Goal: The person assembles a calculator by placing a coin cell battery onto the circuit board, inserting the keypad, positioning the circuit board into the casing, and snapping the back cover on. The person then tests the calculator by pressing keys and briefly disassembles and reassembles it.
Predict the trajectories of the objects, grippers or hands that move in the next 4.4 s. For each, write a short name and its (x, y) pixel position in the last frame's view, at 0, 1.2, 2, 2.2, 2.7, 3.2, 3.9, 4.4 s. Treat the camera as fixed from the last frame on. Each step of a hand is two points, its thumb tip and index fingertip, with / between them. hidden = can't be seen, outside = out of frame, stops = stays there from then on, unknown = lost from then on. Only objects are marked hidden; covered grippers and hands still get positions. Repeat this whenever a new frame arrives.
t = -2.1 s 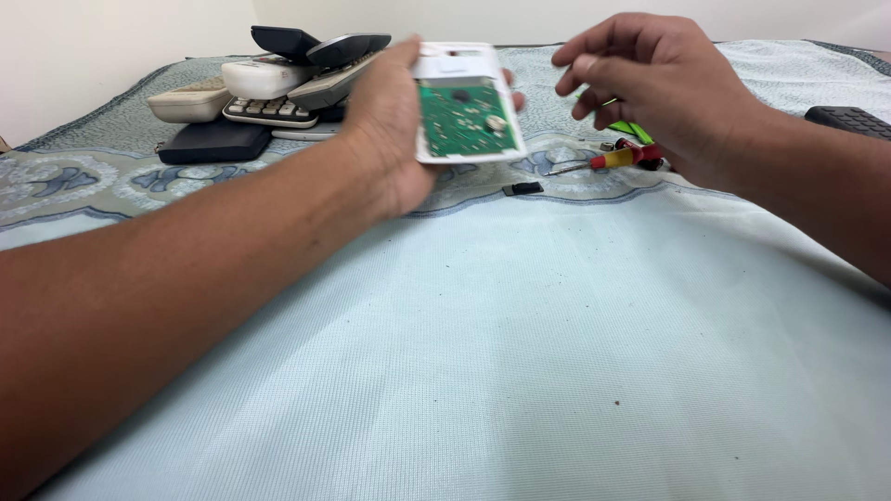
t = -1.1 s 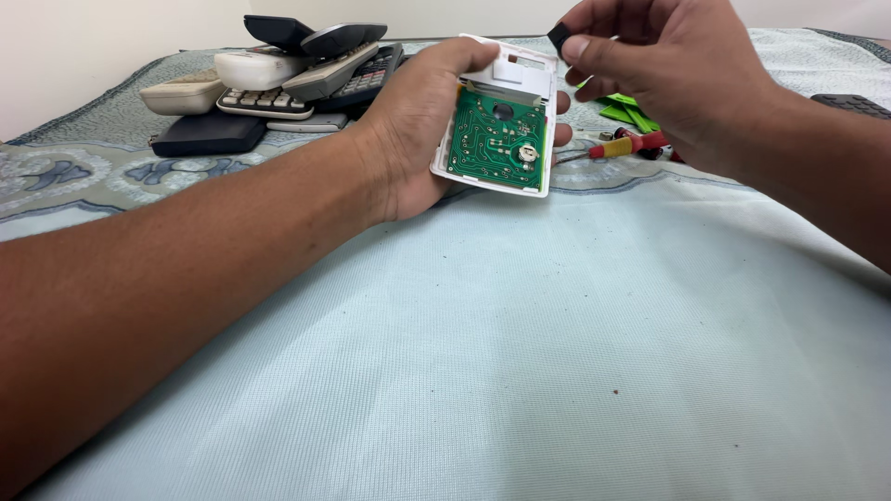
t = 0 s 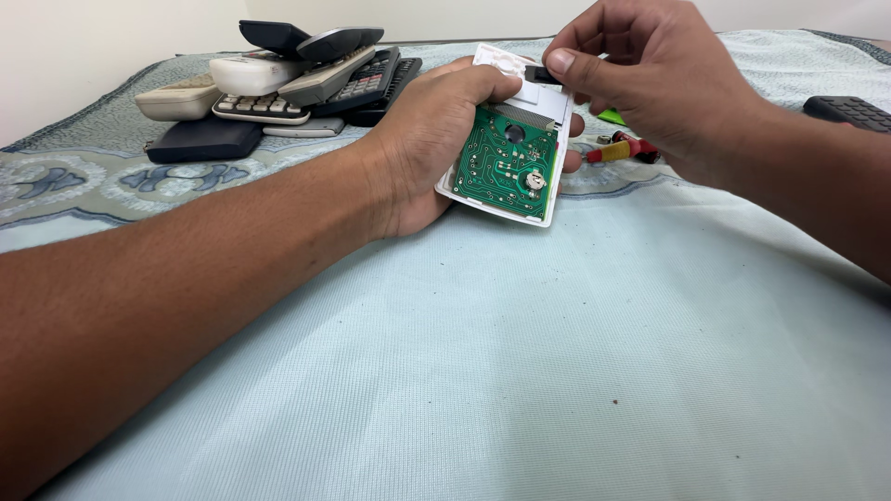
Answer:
white calculator body with circuit board: (511, 138) (505, 125) (509, 124) (510, 126) (508, 130) (495, 119) (464, 104) (493, 59)
small black rectangular piece: (540, 74) (529, 58) (544, 59) (545, 61) (535, 62) (521, 56) (467, 43) (452, 23)
left hand: (507, 79)/(544, 84) (501, 67)/(532, 69) (505, 67)/(541, 55) (505, 69)/(540, 61) (512, 69)/(541, 57) (478, 34)/(549, 81) (446, 40)/(489, 63) (410, 25)/(462, 28)
right hand: (554, 63)/(551, 67) (552, 65)/(548, 64) (566, 55)/(534, 70) (562, 42)/(549, 72) (555, 54)/(540, 68) (558, 46)/(552, 32) (496, 138)/(476, 110) (536, 88)/(513, 49)

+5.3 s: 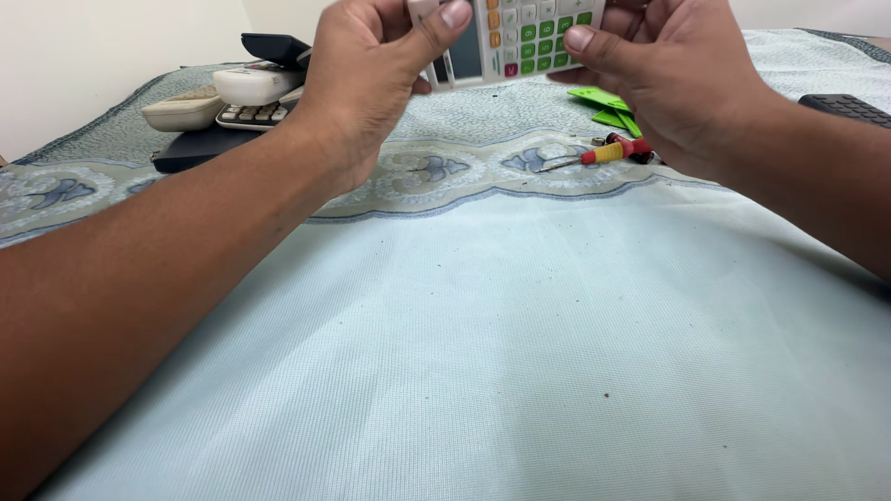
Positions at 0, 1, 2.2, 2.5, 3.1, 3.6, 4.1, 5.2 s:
white calculator body with circuit board: (510, 35) (499, 71) hidden hidden (499, 69) (518, 128) (525, 132) (530, 132)
small black rectangular piece: hidden hidden hidden hidden (451, 33) (531, 60) (547, 65) (549, 61)
left hand: (468, 11)/(460, 41) (429, 5)/(446, 46) (439, 26)/(419, 21) (442, 19)/(430, 8) (424, 31)/(447, 52) (479, 60)/(496, 72) (478, 80)/(494, 91) (473, 72)/(505, 90)
right hand: (575, 33)/(563, 23) (564, 69)/(548, 21) (586, 25)/(568, 28) (592, 24)/(582, 38) (569, 94)/(502, 44) (541, 75)/(529, 87) (552, 76)/(535, 86) (537, 71)/(542, 79)

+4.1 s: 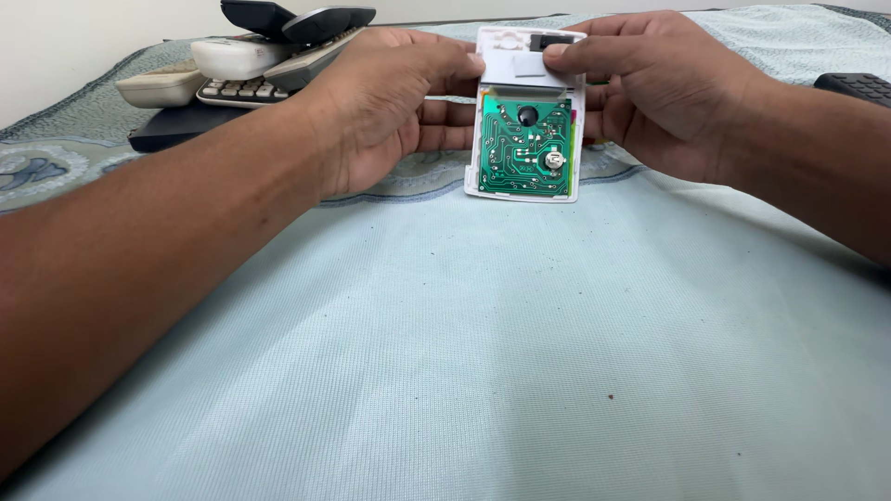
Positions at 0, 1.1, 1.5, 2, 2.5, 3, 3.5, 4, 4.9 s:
white calculator body with circuit board: (528, 114) (533, 114) (532, 112) (534, 116) (530, 118) (509, 109) (498, 114) (507, 123) (483, 119)
small black rectangular piece: (551, 42) (554, 37) (555, 36) (556, 35) (552, 43) (523, 38) (502, 43) (520, 47) (488, 46)
left hand: (478, 58)/(495, 71) (474, 49)/(507, 69) (499, 60)/(508, 72) (474, 34)/(498, 57) (480, 29)/(498, 53) (472, 49)/(475, 57) (487, 60)/(487, 60) (499, 64)/(493, 55) (471, 62)/(466, 55)
right hand: (557, 54)/(538, 66) (541, 48)/(546, 57) (548, 50)/(552, 67) (542, 56)/(542, 71) (540, 61)/(551, 68) (526, 81)/(506, 77) (522, 110)/(512, 77) (520, 68)/(520, 85) (624, 41)/(625, 39)

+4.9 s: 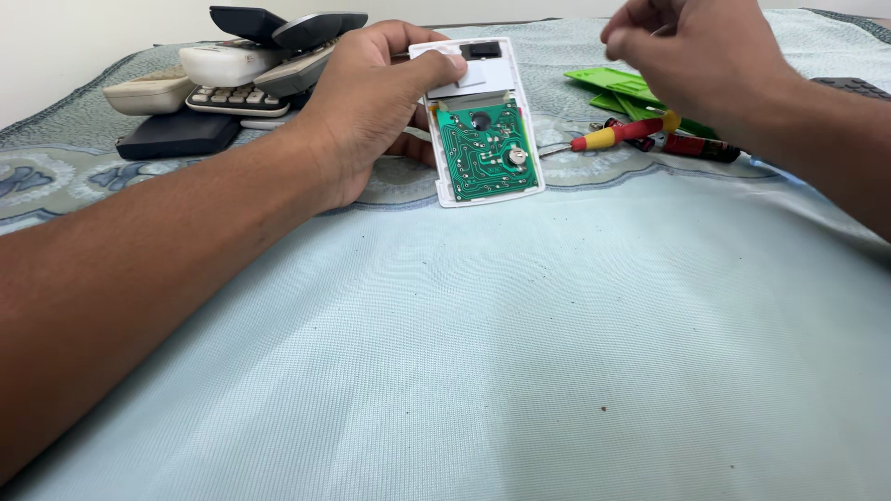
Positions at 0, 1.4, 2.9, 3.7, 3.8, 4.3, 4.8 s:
white calculator body with circuit board: (476, 122) (466, 139) (466, 123) (472, 138) (466, 132) (469, 104) (474, 102)
green calculator back cover: (615, 82) (496, 74) (479, 98) (481, 107) (486, 104) (492, 82) (494, 79)
left hand: (464, 66)/(458, 58) (419, 22)/(459, 62) (391, 13)/(443, 47) (414, 48)/(448, 66) (413, 41)/(454, 50) (401, 9)/(450, 60) (400, 29)/(440, 75)
right hand: (616, 44)/(617, 42) (550, 63)/(528, 60) (495, 145)/(510, 85) (498, 132)/(509, 85) (508, 116)/(515, 78) (527, 73)/(495, 88) (522, 73)/(502, 79)

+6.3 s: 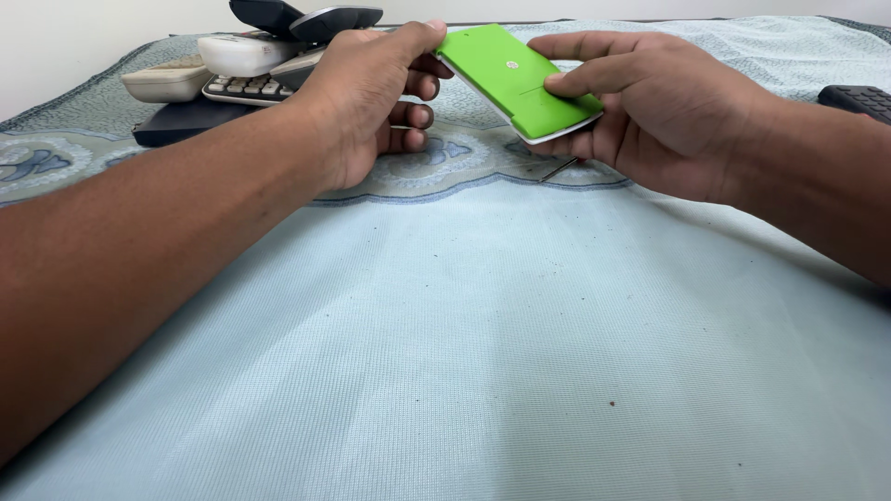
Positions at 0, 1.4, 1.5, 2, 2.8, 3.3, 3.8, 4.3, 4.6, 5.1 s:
white calculator body with circuit board: (498, 111) (539, 45) (540, 47) (540, 49) (531, 58) (534, 60) (520, 76) (515, 96) (515, 104) (526, 77)
green calculator back cover: (518, 81) (572, 17) (574, 16) (588, 18) (537, 46) (539, 50) (538, 54) (535, 63) (530, 65) (530, 69)
left hand: (440, 27)/(443, 77) (462, 10)/(460, 16) (457, 8)/(453, 30) (464, 3)/(467, 22) (450, 2)/(465, 23) outside/(469, 27) outside/(464, 19) (451, 3)/(462, 16) outside/(471, 30) (437, 12)/(469, 40)
right hand: (561, 70)/(535, 51) (581, 34)/(524, 63) (578, 36)/(520, 65) (576, 32)/(515, 72) (567, 41)/(536, 68) (563, 40)/(540, 72) (557, 41)/(554, 55) (550, 42)/(550, 58) (556, 48)/(555, 63) (551, 54)/(538, 45)

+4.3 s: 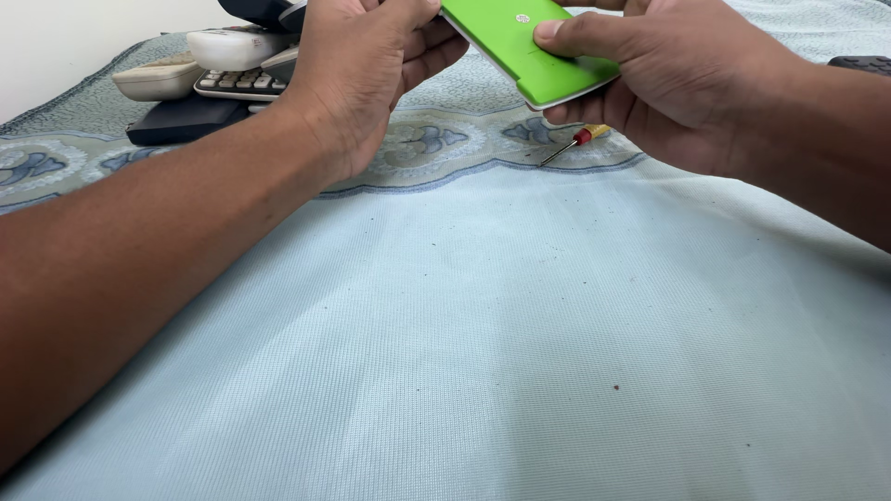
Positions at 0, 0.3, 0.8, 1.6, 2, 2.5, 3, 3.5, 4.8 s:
white calculator body with circuit board: (510, 78) (510, 86) (520, 57) (538, 5) (510, 32) (546, 92) (521, 84) (517, 85) (551, 57)
green calculator back cover: (529, 42) (524, 44) (524, 49) (528, 26) (510, 61) hidden hidden hidden (540, 75)
left hand: outside outside/(461, 9) outside/(459, 21) outside/(472, 20) (452, 13)/(468, 14) (476, 21)/(493, 40) (462, 6)/(479, 44) (455, 11)/(472, 47) outside/(491, 5)
right hand: (544, 18)/(544, 37) (550, 25)/(550, 42) (545, 32)/(532, 24) (553, 59)/(527, 18) (541, 70)/(511, 25) (556, 24)/(545, 50) (556, 24)/(535, 55) (550, 24)/(529, 53) (559, 24)/(539, 48)

